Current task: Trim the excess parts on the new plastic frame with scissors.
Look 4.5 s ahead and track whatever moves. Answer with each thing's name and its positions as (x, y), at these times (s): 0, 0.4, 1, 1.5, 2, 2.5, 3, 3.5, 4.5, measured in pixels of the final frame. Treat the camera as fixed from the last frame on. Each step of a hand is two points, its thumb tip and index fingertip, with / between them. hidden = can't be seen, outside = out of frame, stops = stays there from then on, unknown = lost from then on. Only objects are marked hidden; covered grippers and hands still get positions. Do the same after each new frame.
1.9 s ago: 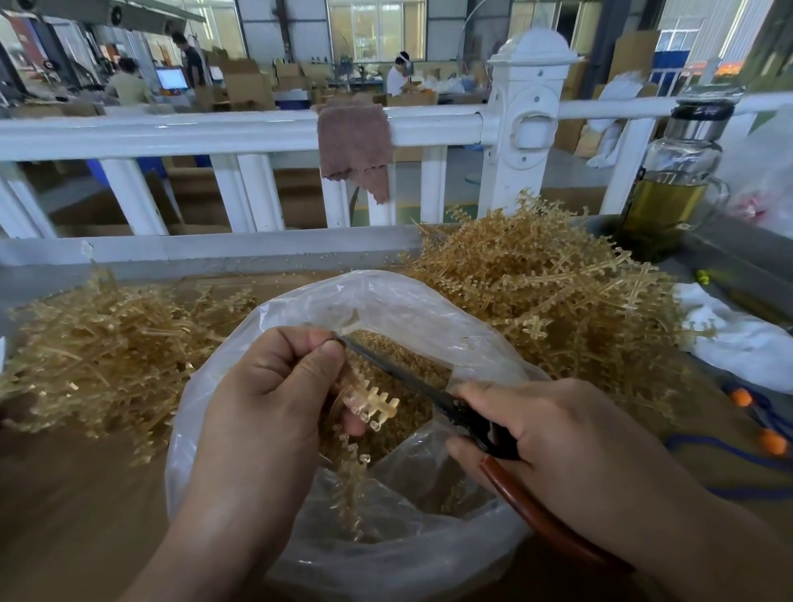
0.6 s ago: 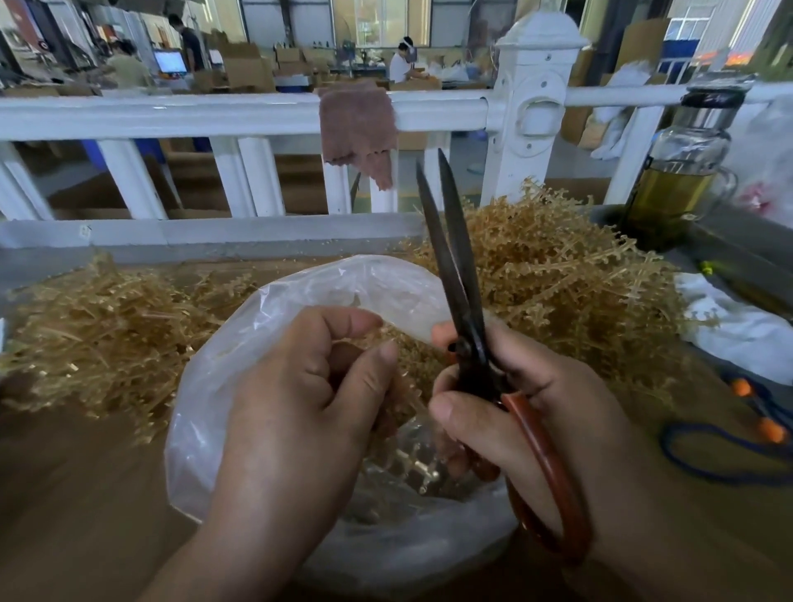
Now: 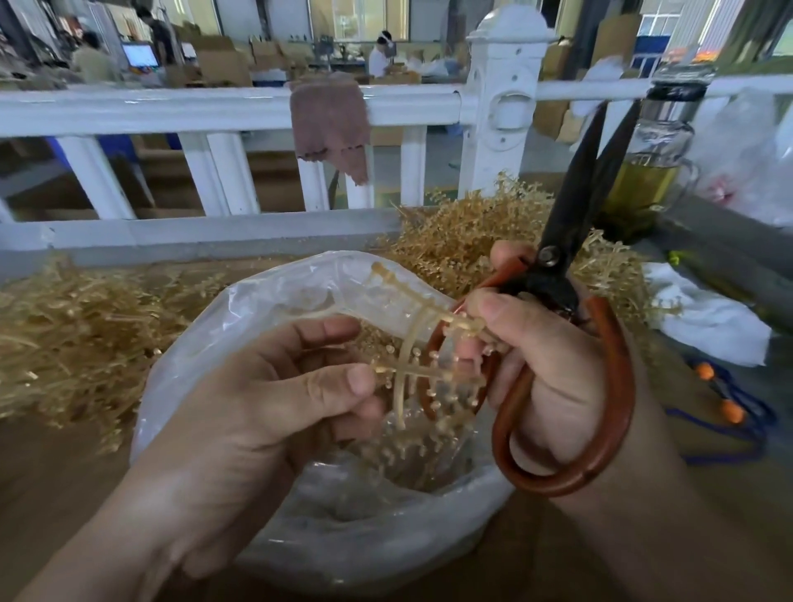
scissors with red-brown handles: (553, 295) (511, 326) (485, 336) (453, 403) (452, 399) (455, 392) stops
amber branched plastic frame: (421, 366) (393, 367) (408, 354) (298, 308) (241, 276) (284, 285) stops
left hand: (389, 409)/(373, 329) (359, 387)/(369, 337) (417, 385)/(405, 365) (296, 328)/(278, 327) (240, 291)/(237, 304) (280, 306)/(281, 316) (278, 307)/(287, 314) (289, 305)/(283, 312) (285, 307)/(283, 313)
right hand: (476, 312)/(481, 256) (480, 309)/(446, 298) (400, 386)/(422, 295) (400, 466)/(394, 388) (408, 456)/(401, 385) (413, 442)/(417, 379) (410, 441)/(416, 365) (415, 436)/(417, 361) (418, 429)/(421, 348)

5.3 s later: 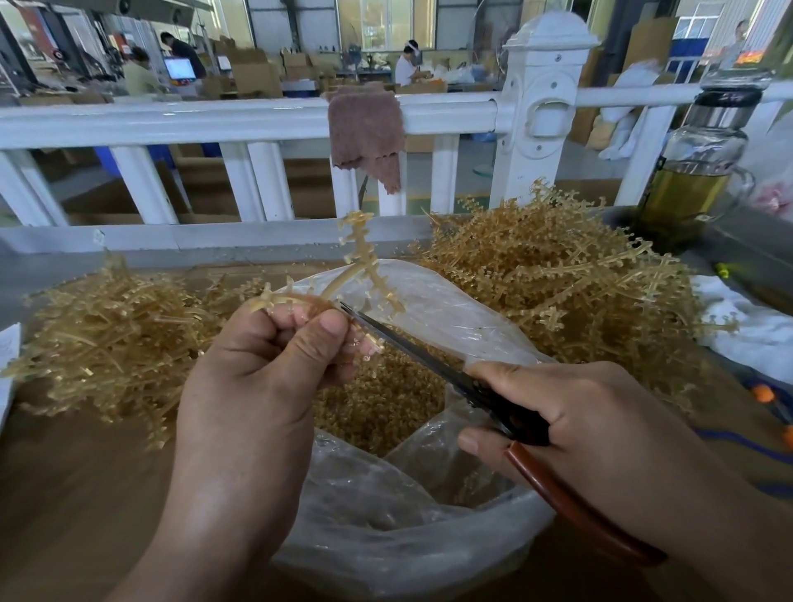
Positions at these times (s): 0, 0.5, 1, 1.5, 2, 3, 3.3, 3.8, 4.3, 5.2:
amber branched plastic frame: (337, 295) (341, 296) (339, 298) (343, 304) (343, 308) (340, 304) (344, 304) (351, 304) (348, 308) (348, 311)
left hand: (331, 318)/(338, 330) (345, 320)/(336, 328) (335, 320)/(339, 332) (335, 321)/(341, 331) (341, 322)/(340, 336) (329, 319)/(326, 338) (331, 318)/(332, 338) (335, 320)/(339, 337) (335, 327)/(340, 347) (318, 313)/(326, 337)
right hand: (467, 440)/(454, 374) (473, 428)/(451, 375) (469, 429)/(448, 388) (464, 440)/(459, 382) (468, 431)/(456, 396) (459, 439)/(464, 420) (456, 440)/(459, 403) (458, 435)/(459, 393) (460, 435)/(449, 411) (461, 449)/(459, 415)

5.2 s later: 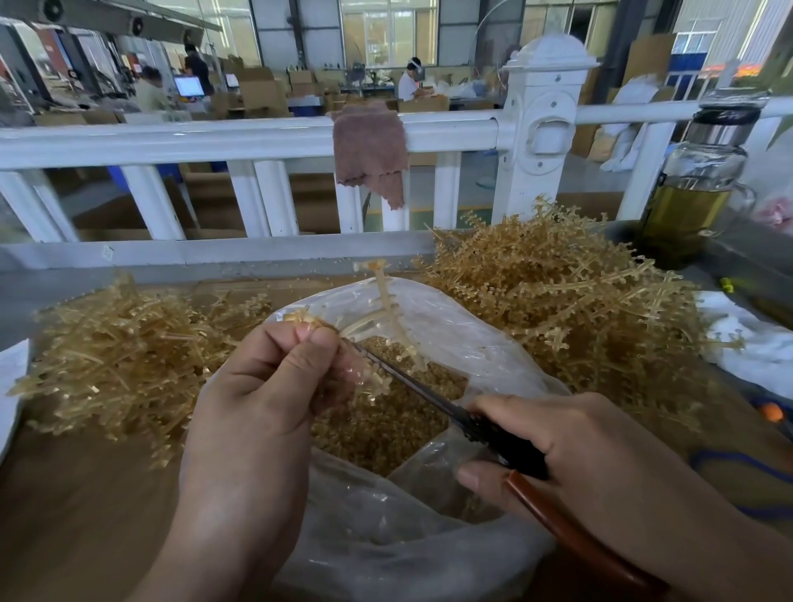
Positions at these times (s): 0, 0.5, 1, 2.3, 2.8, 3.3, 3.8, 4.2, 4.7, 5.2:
amber branched plastic frame: (353, 333) (343, 329) (349, 333) (355, 344) (362, 345) (359, 346) (362, 347) stops
left hand: (323, 334)/(331, 358) (335, 331)/(323, 352) (329, 341)/(324, 352) (338, 345)/(338, 341) (347, 346)/(346, 346) (346, 346)/(352, 356) (352, 347)/(346, 354) (352, 352)/(346, 359) (350, 350)/(346, 363) (345, 339)/(349, 358)
right hand: (466, 474)/(464, 437) (458, 478)/(450, 425) (440, 489)/(434, 412) (453, 481)/(445, 391) (459, 456)/(455, 408) (458, 447)/(458, 413) (457, 462)/(449, 391) (457, 449)/(450, 408) (467, 450)/(458, 417) (462, 471)/(454, 405)

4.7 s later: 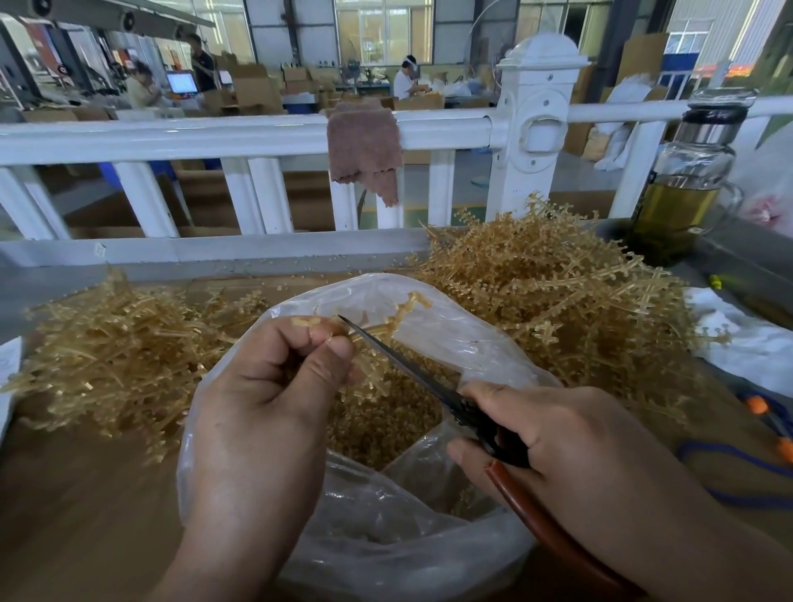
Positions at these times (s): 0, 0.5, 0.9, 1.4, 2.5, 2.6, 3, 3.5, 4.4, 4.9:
scissors with red-brown handles: (487, 428) (489, 424) (489, 422) (487, 433) (486, 428) (485, 427) (485, 425) (488, 425) (488, 436) (516, 376)
amber branched plastic frame: (359, 348) (357, 345) (360, 352) (370, 356) (373, 362) (373, 360) (370, 366) (373, 367) (366, 371) (311, 348)
left hand: (344, 343)/(340, 356) (339, 333)/(342, 352) (332, 331)/(344, 341) (340, 341)/(353, 358) (324, 328)/(339, 345) (323, 332)/(338, 344) (321, 333)/(341, 337) (334, 336)/(348, 348) (342, 345)/(356, 363) (253, 303)/(274, 318)
right hand: (458, 439)/(450, 409) (453, 460)/(446, 398) (454, 464)/(439, 399) (453, 448)/(437, 412) (451, 469)/(434, 391) (459, 468)/(437, 381) (456, 463)/(438, 383) (455, 454)/(441, 398) (448, 451)/(452, 431) (457, 411)/(468, 343)

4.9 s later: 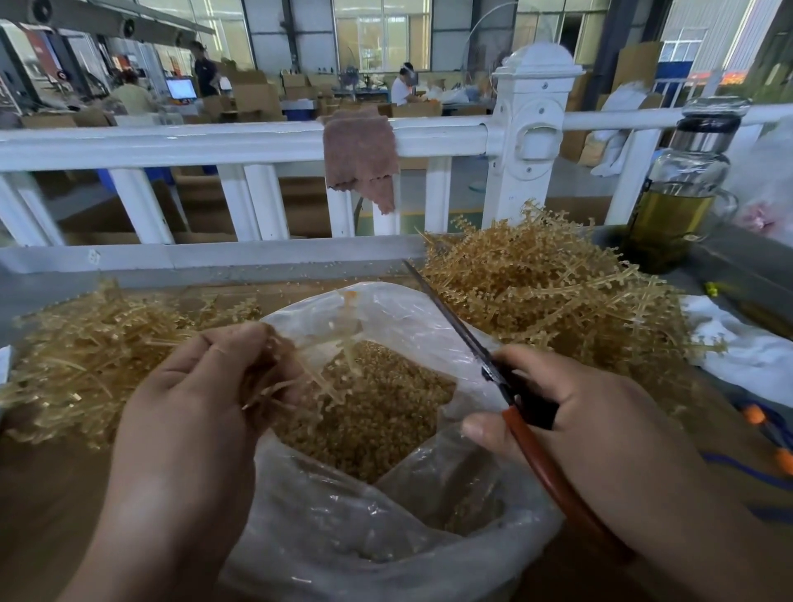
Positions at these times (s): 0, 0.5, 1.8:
scissors with red-brown handles: (511, 390) (507, 416) (491, 434)
amber branched plastic frame: (304, 360) (213, 317) hidden
left hand: (244, 315)/(266, 329) (174, 297)/(203, 306) (379, 394)/(382, 414)
right hand: (450, 426)/(462, 355) (480, 426)/(490, 368) (436, 446)/(422, 402)

